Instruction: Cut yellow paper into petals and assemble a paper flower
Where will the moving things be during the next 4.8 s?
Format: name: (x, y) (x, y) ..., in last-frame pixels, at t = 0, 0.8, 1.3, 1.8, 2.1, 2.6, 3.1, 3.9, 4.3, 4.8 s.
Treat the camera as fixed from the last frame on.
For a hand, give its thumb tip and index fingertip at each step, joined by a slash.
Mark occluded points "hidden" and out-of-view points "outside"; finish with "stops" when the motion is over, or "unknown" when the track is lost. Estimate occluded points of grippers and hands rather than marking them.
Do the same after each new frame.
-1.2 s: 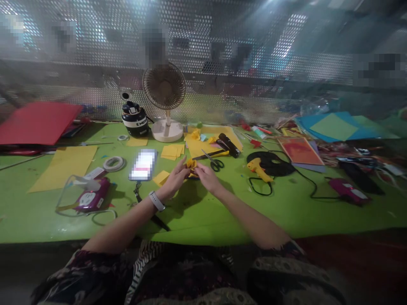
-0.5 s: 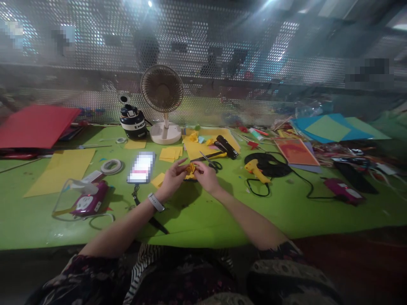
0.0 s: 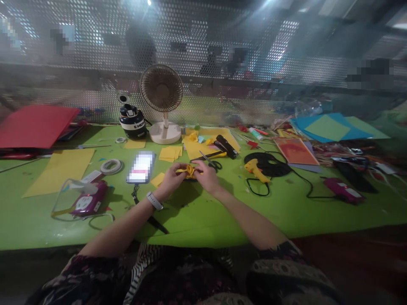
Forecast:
left hand: (189, 173)/(189, 167) (187, 171)/(187, 168) (187, 171)/(187, 166) (188, 169)/(187, 167) (187, 168)/(187, 170) (186, 168)/(186, 171) (185, 167)/(185, 169) (187, 167)/(186, 169) (176, 159)/(175, 162) (168, 165)/(168, 165)
right hand: (193, 171)/(190, 163) (192, 171)/(189, 168) (193, 171)/(189, 167) (193, 169)/(192, 165) (195, 168)/(193, 167) (194, 168)/(194, 168) (193, 167)/(193, 169) (193, 163)/(197, 168) (197, 160)/(199, 165) (201, 162)/(202, 165)

